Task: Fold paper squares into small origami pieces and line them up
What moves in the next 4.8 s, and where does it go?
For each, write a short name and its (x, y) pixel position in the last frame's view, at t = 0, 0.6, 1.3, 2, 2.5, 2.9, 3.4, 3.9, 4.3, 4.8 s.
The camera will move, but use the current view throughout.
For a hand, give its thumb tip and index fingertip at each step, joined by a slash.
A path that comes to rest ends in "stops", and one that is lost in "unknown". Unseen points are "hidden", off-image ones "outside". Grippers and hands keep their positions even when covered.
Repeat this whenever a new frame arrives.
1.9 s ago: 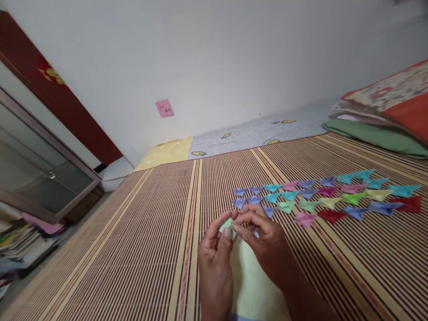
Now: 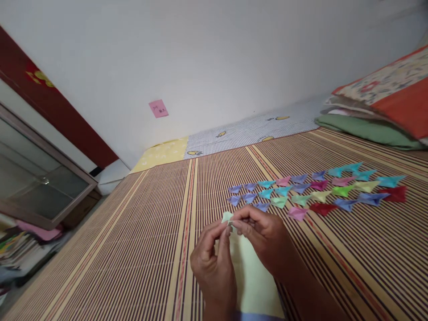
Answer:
light green origami paper: (227, 219) (226, 220) (229, 221) (230, 224) stops

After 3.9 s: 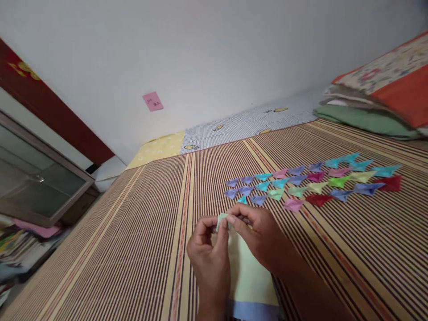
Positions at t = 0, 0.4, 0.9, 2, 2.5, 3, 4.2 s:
light green origami paper: (224, 220) (223, 219) (225, 220) (228, 209) (223, 222) (226, 225) (218, 228)
left hand: (225, 219)/(223, 224) (223, 220)/(223, 224) (224, 220)/(223, 225) (217, 213)/(221, 209) (221, 217)/(224, 217) (225, 217)/(224, 220) (220, 221)/(219, 208)
right hand: (228, 216)/(226, 225) (227, 215)/(226, 226) (230, 215)/(229, 228) (232, 209)/(233, 217) (232, 212)/(231, 209) (230, 217)/(228, 225) (223, 232)/(223, 238)

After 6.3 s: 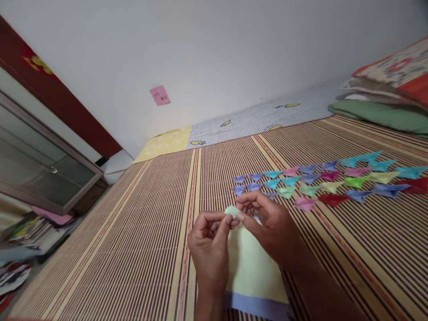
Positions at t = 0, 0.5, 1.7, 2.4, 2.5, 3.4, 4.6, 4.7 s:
light green origami paper: (233, 212) (233, 212) (230, 216) (234, 222) (238, 240) hidden hidden hidden
left hand: (230, 214)/(227, 219) (230, 213)/(225, 214) (233, 213)/(236, 232) (238, 222)/(240, 232) (242, 242)/(241, 242) unknown
right hand: (238, 212)/(237, 206) (237, 212)/(237, 219) (236, 215)/(238, 227) (241, 220)/(243, 236) (246, 239)/(249, 257) unknown

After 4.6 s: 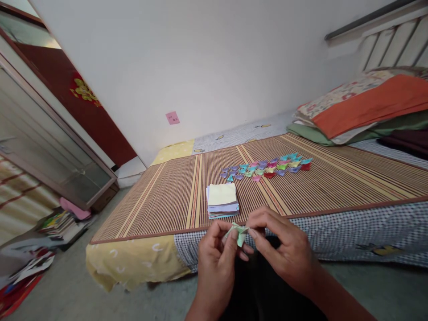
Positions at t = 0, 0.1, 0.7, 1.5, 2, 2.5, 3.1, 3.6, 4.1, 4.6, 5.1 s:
light green origami paper: (238, 234) (239, 234) (238, 237) (241, 240) (239, 238) (242, 244) (238, 239) (239, 240) (239, 233) stops
left hand: (240, 226)/(241, 234) (241, 226)/(243, 235) (243, 228)/(243, 239) (246, 233)/(248, 242) (243, 232)/(245, 242) (244, 242)/(251, 250) (241, 234)/(246, 246) (241, 238)/(247, 245) (240, 233)/(243, 237) (235, 231)/(239, 235) (237, 233)/(233, 232)
right hand: (253, 228)/(251, 235) (253, 228)/(251, 237) (253, 231)/(251, 240) (255, 233)/(251, 238) (253, 235)/(250, 243) (253, 238)/(254, 248) (253, 236)/(251, 243) (247, 233)/(247, 242) (246, 232)/(243, 240) (247, 228)/(244, 238) (248, 228)/(243, 240)

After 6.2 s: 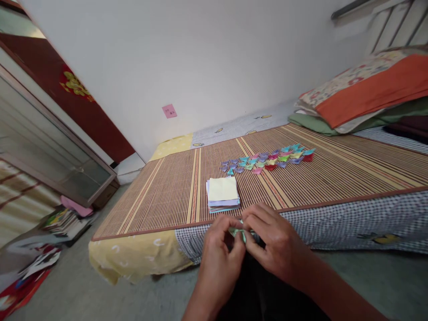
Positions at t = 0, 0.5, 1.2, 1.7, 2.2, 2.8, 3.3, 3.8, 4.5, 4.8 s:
light green origami paper: (239, 232) (243, 230) (242, 228) (239, 220) (238, 220) (236, 218) (235, 217) (234, 220) (236, 221) (238, 219)
left hand: (240, 232)/(247, 231) (241, 227)/(247, 235) (240, 228)/(252, 231) (234, 226)/(246, 224) (235, 225)/(245, 224) (230, 223)/(241, 221) (230, 221)/(239, 221) (230, 220)/(238, 223) (238, 225)/(241, 216) (223, 218)/(222, 207)
right hand: (249, 226)/(246, 237) (252, 225)/(248, 232) (250, 223)/(248, 233) (252, 223)/(249, 225) (246, 219)/(248, 226) (248, 221)/(242, 223) (243, 219)/(240, 222) (247, 219)/(240, 227) (257, 217)/(250, 224) (260, 216)/(252, 223)

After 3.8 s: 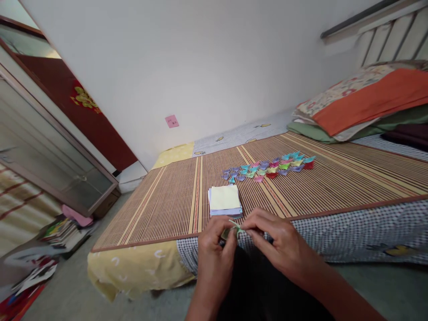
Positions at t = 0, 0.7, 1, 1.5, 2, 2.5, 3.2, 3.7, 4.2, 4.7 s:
light green origami paper: (237, 229) (239, 231) (241, 228) (236, 236) (236, 229) (242, 224) (243, 232) (246, 237) (236, 236) (239, 229)
left hand: (233, 229)/(242, 233) (241, 235)/(244, 225) (226, 228)/(225, 216) (237, 233)/(241, 237) (236, 228)/(242, 234) (239, 228)/(245, 236) (237, 231)/(244, 239) (241, 234)/(247, 244) (237, 233)/(243, 239) (230, 226)/(229, 222)
right hand: (250, 228)/(243, 237) (260, 227)/(253, 234) (263, 225)/(255, 232) (253, 232)/(248, 240) (248, 232)/(249, 234) (248, 227)/(252, 236) (252, 230)/(242, 224) (250, 231)/(250, 238) (251, 234)/(248, 243) (256, 231)/(254, 241)

